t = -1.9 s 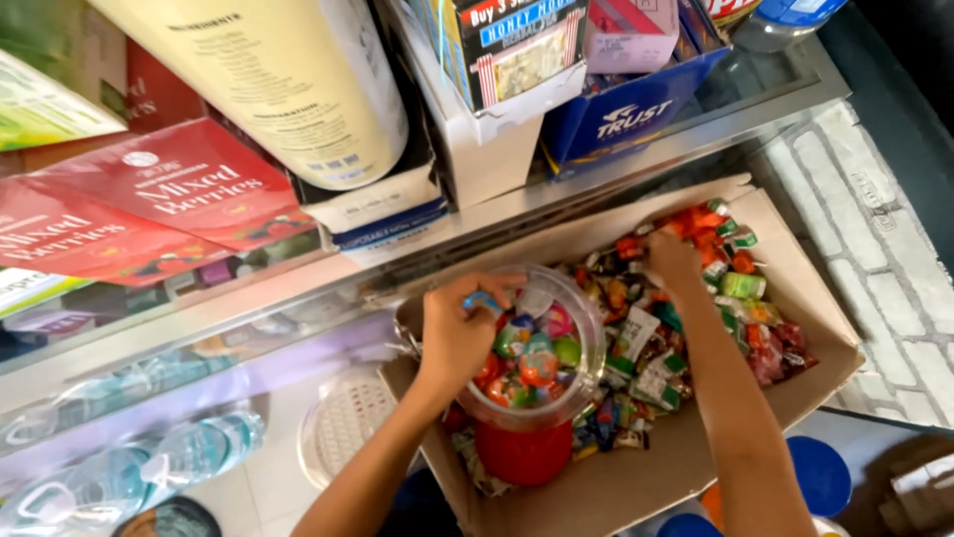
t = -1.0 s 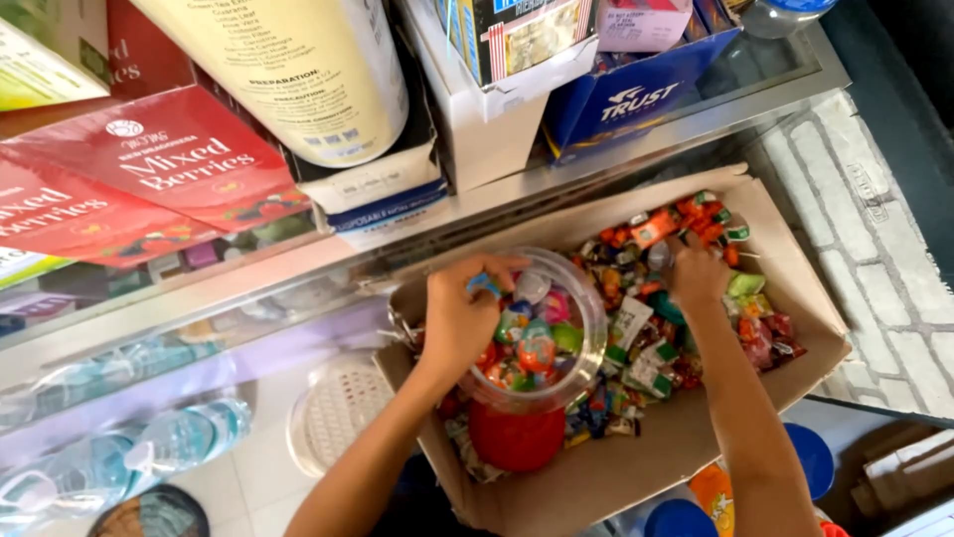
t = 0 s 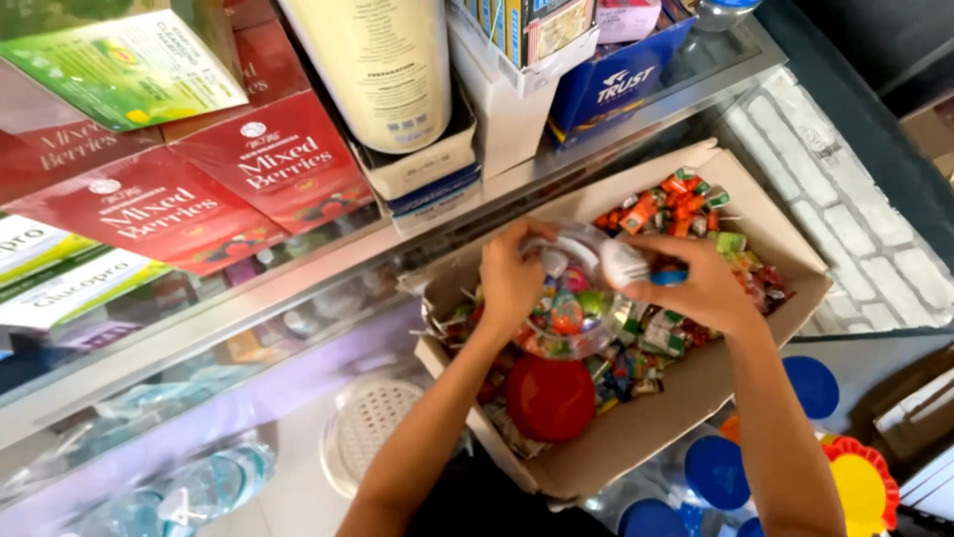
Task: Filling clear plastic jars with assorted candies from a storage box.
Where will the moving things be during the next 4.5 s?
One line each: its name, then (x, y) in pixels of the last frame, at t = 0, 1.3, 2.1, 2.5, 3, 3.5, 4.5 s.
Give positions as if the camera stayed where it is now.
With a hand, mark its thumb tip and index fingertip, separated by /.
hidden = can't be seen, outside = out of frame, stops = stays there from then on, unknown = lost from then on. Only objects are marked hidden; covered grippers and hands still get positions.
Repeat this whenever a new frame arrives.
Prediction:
clear plastic candy jar: (563, 292) (541, 292) (571, 274) (578, 272) (590, 269) (590, 268) (590, 257)
left hand: (526, 258)/(549, 239) (500, 267)/(519, 245) (521, 247)/(541, 226) (536, 244)/(552, 226) (546, 249)/(567, 225) (545, 247)/(567, 223) (549, 237)/(571, 213)
right hand: (630, 288)/(627, 233) (643, 237)/(634, 226) (641, 244)/(642, 242) (668, 181)/(670, 180) (663, 189)/(652, 177) (661, 195)/(651, 170) (708, 162)/(712, 149)

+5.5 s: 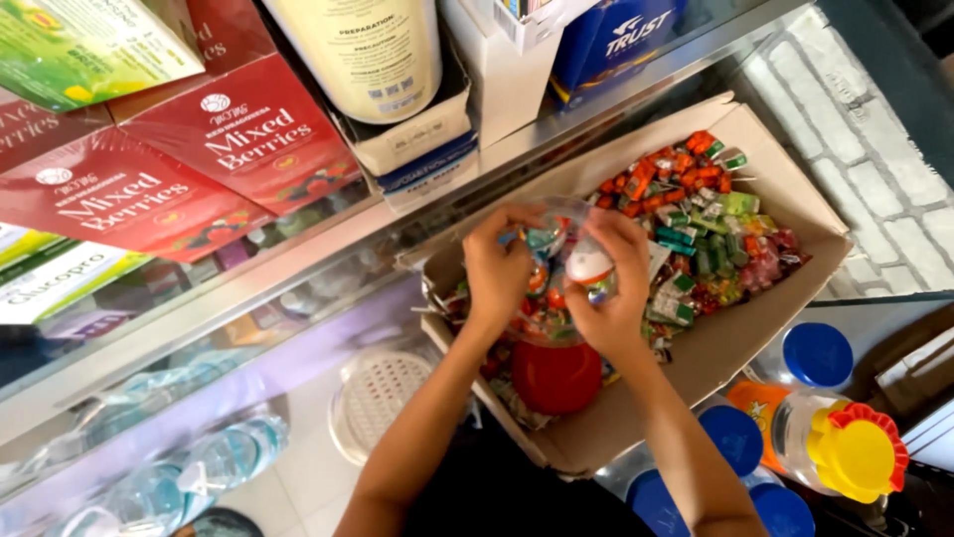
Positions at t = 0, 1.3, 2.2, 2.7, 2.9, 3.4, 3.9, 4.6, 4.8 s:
clear plastic candy jar: (555, 274) (566, 251) (565, 242) (558, 245) (556, 246) (561, 240) (560, 232) (551, 240) (549, 245)
left hand: (516, 245)/(534, 224) (527, 231)/(537, 211) (518, 221)/(535, 201) (509, 229)/(527, 203) (512, 229)/(525, 206) (512, 226)/(528, 201) (510, 213)/(529, 188) (502, 220)/(518, 198) (500, 225)/(513, 203)
right hand: (571, 275)/(592, 227) (691, 158)/(693, 143) (668, 221)/(653, 205) (727, 186)/(729, 192) (721, 202)/(719, 188) (747, 189)/(770, 156) (725, 205)/(719, 173) (688, 206)/(675, 191) (696, 215)/(696, 204)

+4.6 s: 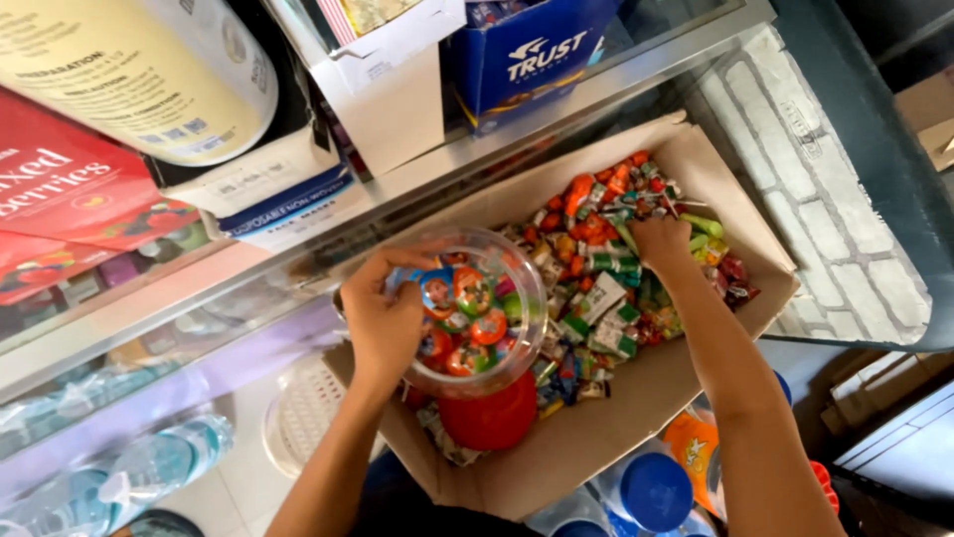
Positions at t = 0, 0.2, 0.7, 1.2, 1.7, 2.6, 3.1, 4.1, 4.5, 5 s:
clear plastic candy jar: (465, 313) (465, 317) (462, 318) (470, 331) (458, 329) (429, 373) (511, 335) (524, 294) (529, 310) (534, 342)
red plastic jar lid: (489, 410) (489, 410) (489, 410) (489, 410) (489, 410) (528, 398) (562, 375) (563, 358) (592, 410) (548, 393)
pink-topped white candy cup: hidden hidden (696, 196) (501, 316) (443, 366) hidden hidden hidden hidden hidden
left hand: (413, 288)/(428, 267) (413, 291)/(426, 271) (404, 294)/(424, 271) (420, 302)/(440, 279) (401, 301)/(422, 225) (370, 342)/(413, 297) (471, 293)/(514, 263) (476, 265)/(499, 219) (483, 244)/(527, 235) (486, 264)/(534, 234)
right hand: (645, 247)/(634, 230) (652, 258)/(654, 245) (682, 212)/(692, 188) (480, 329)/(522, 288) (548, 290)/(551, 278) (523, 406)/(541, 326) (571, 323)/(578, 297) (591, 326)/(563, 311) (563, 408)/(609, 269) (548, 401)/(520, 270)

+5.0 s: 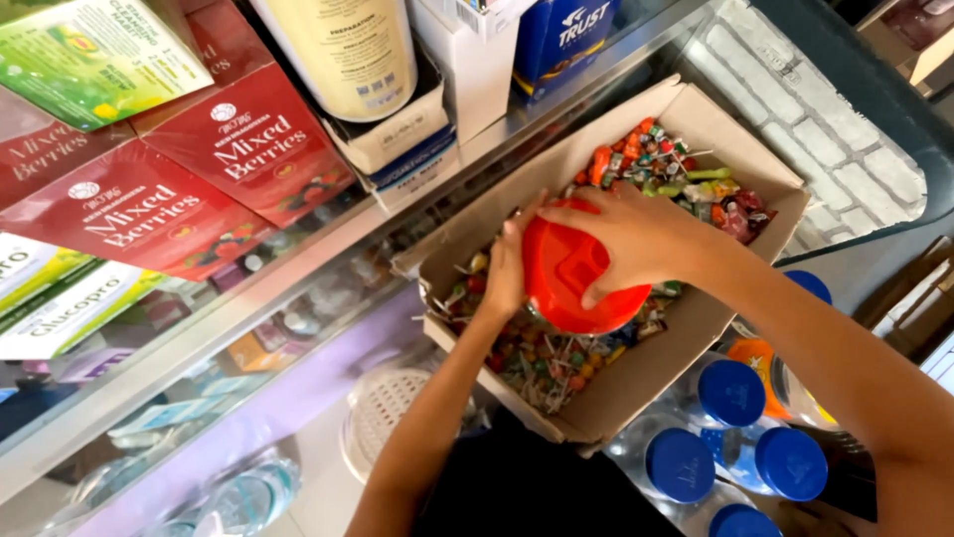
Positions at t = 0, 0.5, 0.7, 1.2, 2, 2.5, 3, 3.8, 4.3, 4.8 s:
clear plastic candy jar: (569, 283) (569, 283) (593, 294) (607, 303) (604, 292) (602, 298) (597, 290) (565, 313) (556, 299) (562, 303)
red plastic jar lid: (586, 267) (585, 265) (620, 275) (632, 286) (632, 274) (635, 278) (614, 274) (575, 302) (562, 287) (569, 292)
white and green candy packet: hidden hidden hidden hidden hidden hidden hidden (641, 252) (667, 223) (668, 245)
left hand: (507, 222)/(541, 194) (514, 232)/(554, 209) (550, 239)/(576, 214) (571, 244)/(586, 227) (560, 245)/(568, 223) (558, 245)/(567, 223) (564, 252)/(553, 220) (533, 290)/(519, 240) (519, 281)/(505, 231) (521, 289)/(508, 240)
right hand: (596, 319)/(537, 217) (596, 340)/(542, 242) (595, 276)/(625, 200) (618, 289)/(647, 218) (622, 293)/(648, 200) (620, 316)/(630, 217) (588, 338)/(666, 234) (642, 249)/(664, 244) (694, 204)/(686, 198) (684, 241)/(687, 236)

